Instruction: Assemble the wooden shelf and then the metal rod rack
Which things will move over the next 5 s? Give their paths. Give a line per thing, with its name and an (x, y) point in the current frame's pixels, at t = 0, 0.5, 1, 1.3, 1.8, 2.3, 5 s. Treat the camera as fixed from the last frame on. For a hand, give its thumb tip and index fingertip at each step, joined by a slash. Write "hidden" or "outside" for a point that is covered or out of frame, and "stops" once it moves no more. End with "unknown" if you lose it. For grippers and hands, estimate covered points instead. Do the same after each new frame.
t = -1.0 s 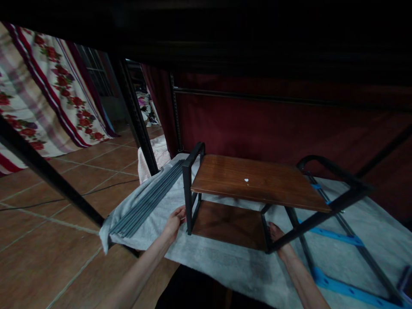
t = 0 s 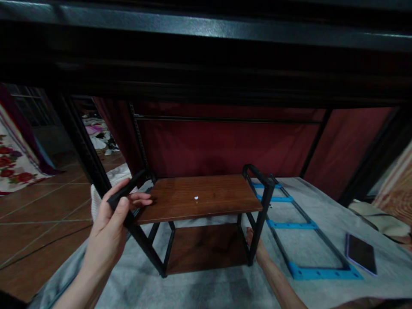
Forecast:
left hand: (128, 198)/(128, 181) (137, 201)/(128, 181) (140, 208)/(126, 185) unknown

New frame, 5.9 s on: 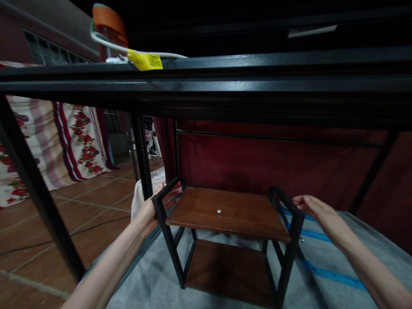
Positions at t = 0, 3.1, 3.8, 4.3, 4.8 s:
two-tier wooden shelf with black frame: (222, 233) (235, 237) (238, 236) (236, 236) (235, 235)
left hand: (166, 182)/(176, 182) (192, 207)/(191, 205) (187, 206)/(191, 203) (187, 204)/(190, 200) (181, 199)/(189, 196)
right hand: (304, 197)/(294, 199) (300, 213)/(293, 217) (298, 217)/(289, 217) (294, 215)/(286, 215) (293, 214)/(285, 216)

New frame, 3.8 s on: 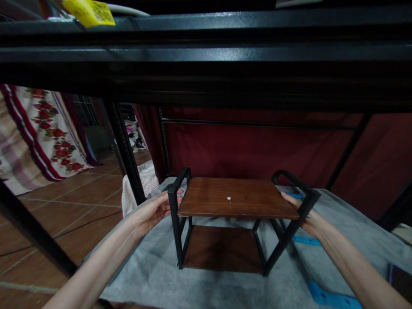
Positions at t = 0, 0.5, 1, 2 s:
left hand: (176, 196)/(180, 192) (176, 194)/(179, 189) (169, 189)/(177, 186) (163, 191)/(171, 188)

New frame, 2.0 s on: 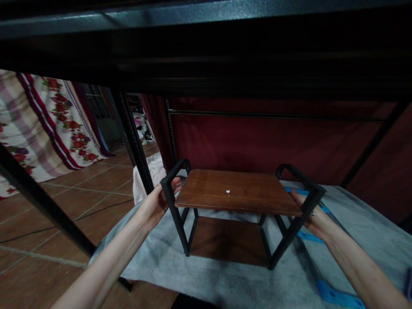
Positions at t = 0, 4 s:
left hand: (170, 182)/(178, 179) (203, 219)/(200, 218)

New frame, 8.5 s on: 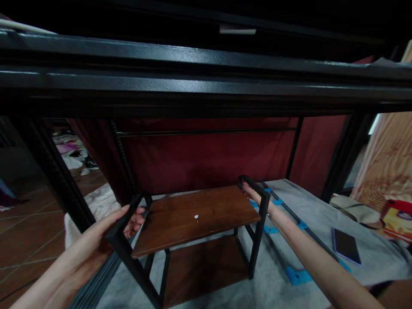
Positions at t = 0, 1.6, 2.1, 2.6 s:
left hand: (130, 212)/(140, 209) (127, 217)/(141, 221) (114, 221)/(129, 222) unknown

